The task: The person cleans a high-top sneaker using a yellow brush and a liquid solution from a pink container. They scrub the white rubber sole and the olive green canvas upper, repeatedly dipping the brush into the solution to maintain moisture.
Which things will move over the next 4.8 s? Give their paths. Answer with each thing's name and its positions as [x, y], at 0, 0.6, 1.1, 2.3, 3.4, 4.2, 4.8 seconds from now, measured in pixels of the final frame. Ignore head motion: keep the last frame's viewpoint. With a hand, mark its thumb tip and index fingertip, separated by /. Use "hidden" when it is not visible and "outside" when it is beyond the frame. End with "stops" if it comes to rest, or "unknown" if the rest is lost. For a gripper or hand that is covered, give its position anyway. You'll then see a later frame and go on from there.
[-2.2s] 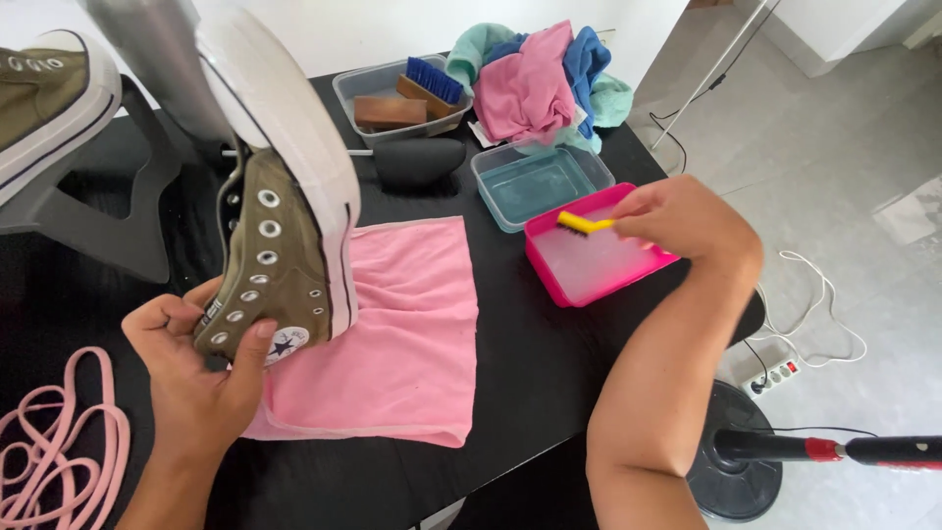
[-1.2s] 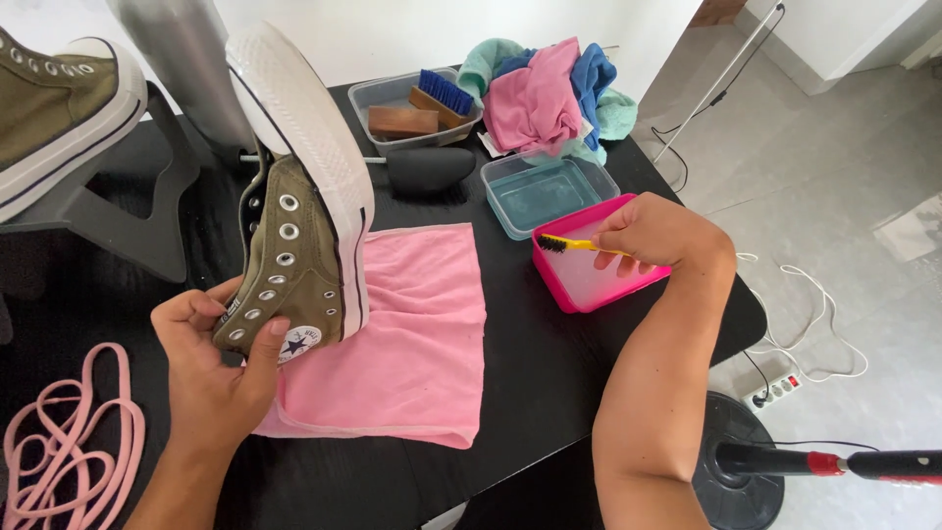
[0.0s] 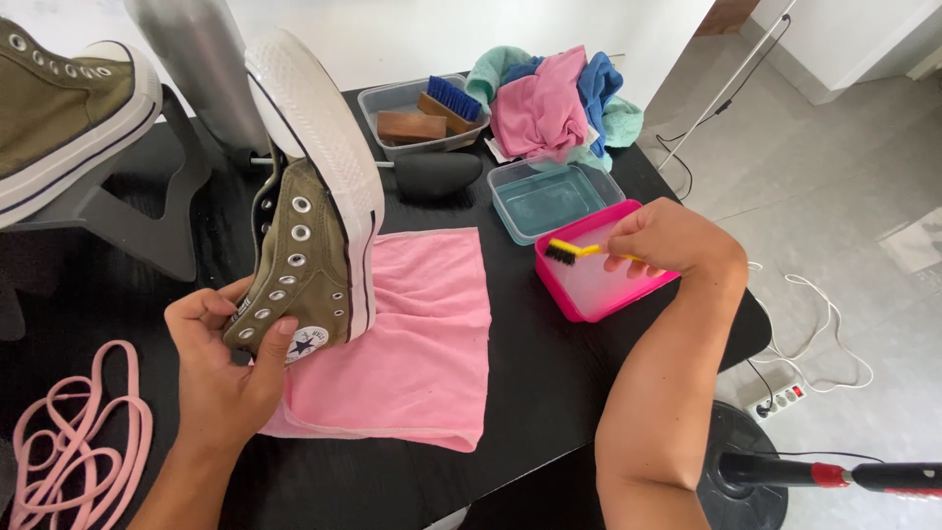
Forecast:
olive green high-top sneaker: [313, 215] [315, 217] [319, 214] [301, 205] [252, 211] [259, 207] [232, 202]
yellow brush with black bristles: [599, 250] [595, 244] [535, 161] [428, 170] [356, 220] [371, 203] [341, 227]
left hand: [287, 329]/[230, 311] [284, 326]/[230, 309] [287, 319]/[257, 268] [274, 311]/[251, 259] [211, 296]/[205, 261] [215, 291]/[204, 260] [204, 281]/[197, 255]
right hand: [613, 246]/[606, 266] [609, 243]/[607, 266] [547, 172]/[535, 149] [443, 180]/[423, 171] [369, 226]/[380, 234] [389, 212]/[380, 209] [352, 232]/[347, 225]

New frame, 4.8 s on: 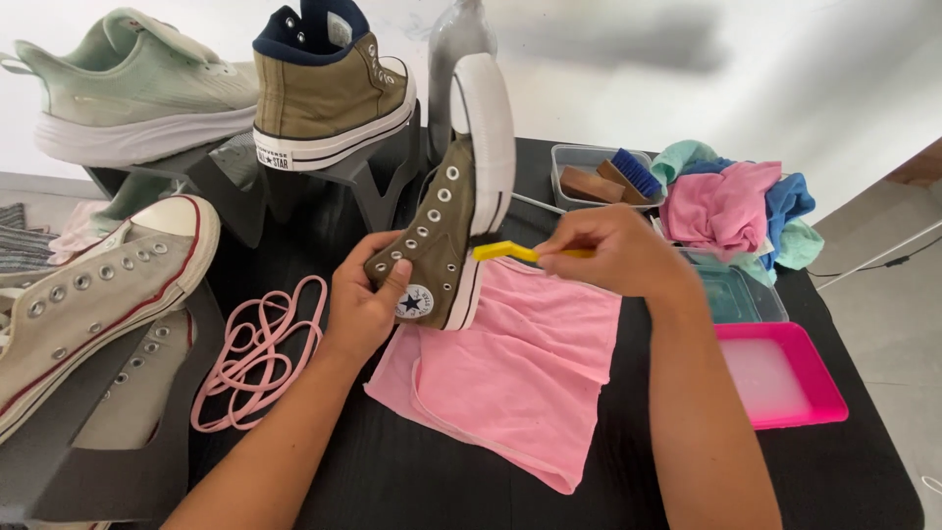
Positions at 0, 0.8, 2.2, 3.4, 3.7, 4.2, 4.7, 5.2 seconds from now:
olive green high-top sneaker: [455, 206] [443, 204] [436, 200] [435, 200] [439, 202] [448, 202] stops
yellow brush with black bristles: [534, 255] [516, 287] [532, 216] [508, 295] [527, 264] [504, 342] [495, 348] [485, 348]
right hand: [542, 263]/[540, 255] [530, 296]/[525, 289] [540, 226]/[532, 216] [522, 299]/[515, 299] [537, 270]/[528, 261] [520, 351]/[511, 347] [506, 357]/[504, 347] [498, 356]/[494, 354]

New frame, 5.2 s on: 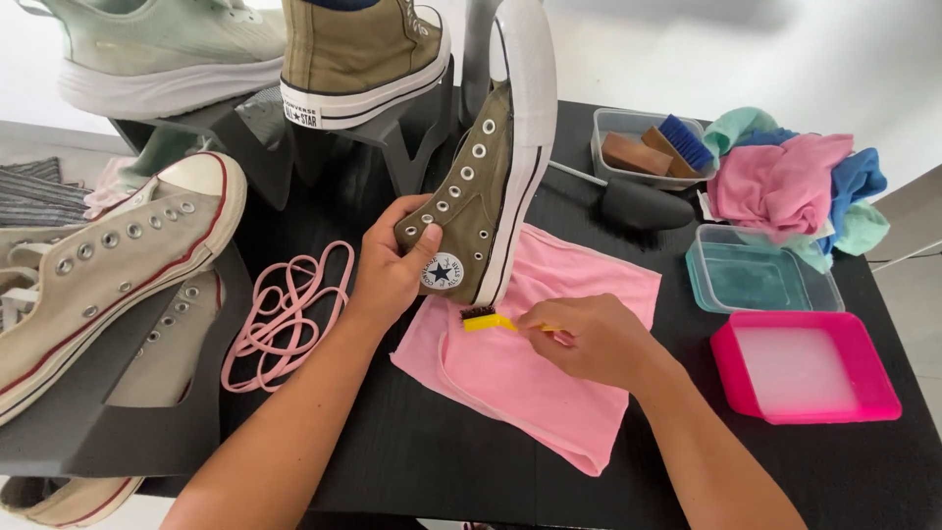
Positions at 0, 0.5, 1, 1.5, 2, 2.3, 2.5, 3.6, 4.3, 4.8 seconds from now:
olive green high-top sneaker: [489, 169] [500, 179] [529, 203] [523, 212] [519, 217] [518, 212] [513, 209] [508, 206] [517, 233] [489, 217]
yellow brush with black bristles: [517, 325] [545, 294] [547, 316] [566, 310] [569, 307] [574, 299] [560, 306] [585, 297] [562, 323] [530, 315]
left hand: [444, 223]/[449, 203] [441, 232]/[446, 209] [448, 246]/[455, 226] [422, 224]/[456, 236] [423, 227]/[453, 239] [421, 225]/[451, 237] [421, 226]/[451, 238] [422, 225]/[450, 241] [429, 213]/[458, 242] [412, 202]/[446, 233]
right hand: [530, 334]/[525, 332] [558, 299]/[543, 296] [560, 322]/[544, 317] [571, 315]/[568, 314] [578, 308]/[570, 310] [582, 304]/[578, 303] [568, 312]/[564, 309] [590, 303]/[590, 302] [569, 327]/[576, 328] [540, 319]/[538, 321]

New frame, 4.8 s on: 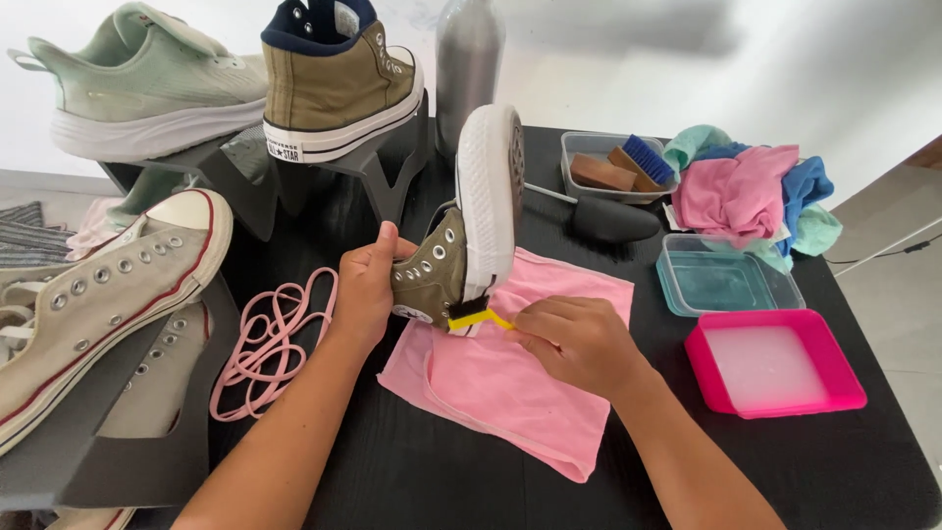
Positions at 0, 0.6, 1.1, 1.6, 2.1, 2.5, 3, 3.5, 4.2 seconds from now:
olive green high-top sneaker: [465, 236] [471, 238] [469, 229] [483, 240] [489, 240] [476, 221] [488, 219] [481, 215] [513, 241]
yellow brush with black bristles: [508, 325] [506, 366] [527, 335] [541, 325] [575, 318] [543, 303] [553, 295] [549, 297] [662, 213]
left hand: [392, 225]/[426, 253] [395, 225]/[427, 252] [394, 226]/[424, 254] [403, 228]/[429, 257] [404, 232]/[430, 263] [395, 232]/[417, 262] [435, 262]/[422, 262] [435, 262]/[419, 265] [469, 300]/[430, 282]
right hand: [517, 329]/[515, 331] [513, 375]/[508, 368] [539, 343]/[528, 341] [550, 332]/[540, 330] [578, 319]/[584, 311] [554, 300]/[553, 296] [559, 293]/[554, 299] [556, 292]/[553, 295] [671, 230]/[669, 206]

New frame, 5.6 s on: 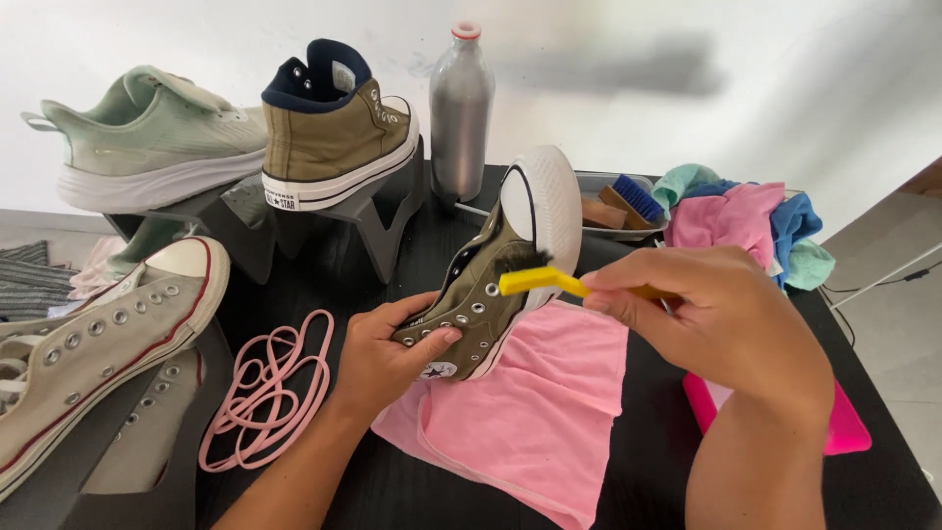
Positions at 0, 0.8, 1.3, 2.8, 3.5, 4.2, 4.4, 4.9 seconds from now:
olive green high-top sneaker: [503, 274] [498, 268] [483, 261] [496, 272] [499, 274] [511, 282] [513, 283] [536, 304]
yellow brush with black bristles: [586, 289] [580, 305] [610, 252] [625, 279] [635, 272] [637, 255] [660, 236] [661, 252]
left hand: [454, 335]/[441, 296] [450, 329]/[435, 296] [442, 321]/[429, 291] [450, 332]/[436, 296] [451, 335]/[439, 299] [461, 346]/[447, 306] [462, 347]/[446, 306] [474, 359]/[457, 315]
right hand: [599, 306]/[581, 285] [593, 316]/[574, 304] [627, 264]/[608, 243] [634, 297]/[614, 271] [646, 296]/[625, 267] [650, 280]/[635, 248] [677, 257]/[665, 228] [677, 272]/[653, 246]

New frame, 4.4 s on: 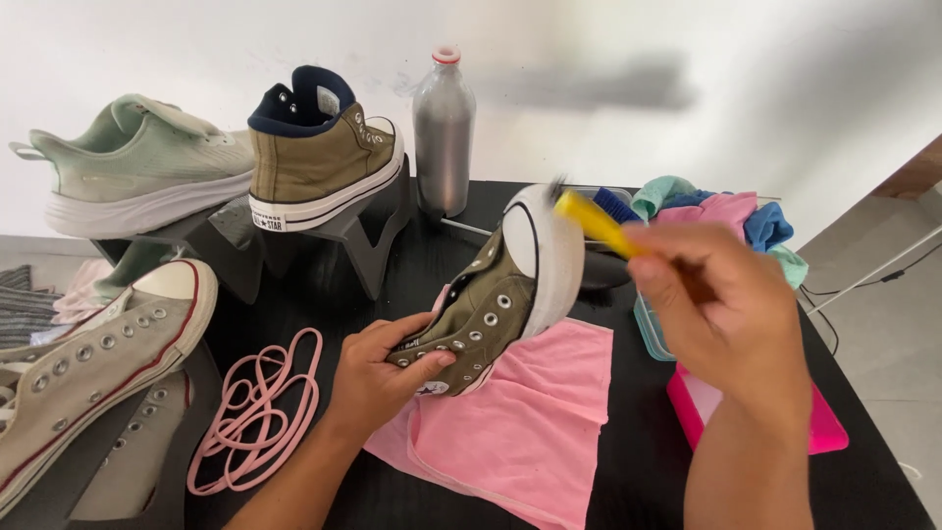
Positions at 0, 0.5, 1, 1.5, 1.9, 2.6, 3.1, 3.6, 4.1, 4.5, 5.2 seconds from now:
olive green high-top sneaker: [497, 294] [520, 314] [509, 303] [481, 287] [484, 287] [486, 286] [487, 284] [490, 287] [490, 284] [497, 287] [500, 289]
yellow brush with black bristles: [629, 246] [629, 261] [640, 270] [607, 274] [602, 302] [619, 267] [596, 294] [603, 278] [604, 321] [621, 288] [622, 284]
right hand: [644, 265]/[632, 238] [645, 279]/[623, 256] [657, 292]/[640, 268] [620, 293]/[594, 261] [621, 316]/[583, 293] [629, 283]/[614, 252] [609, 315]/[586, 292] [612, 303]/[609, 274] [613, 336]/[600, 323] [633, 309]/[625, 280] [640, 302]/[626, 280]

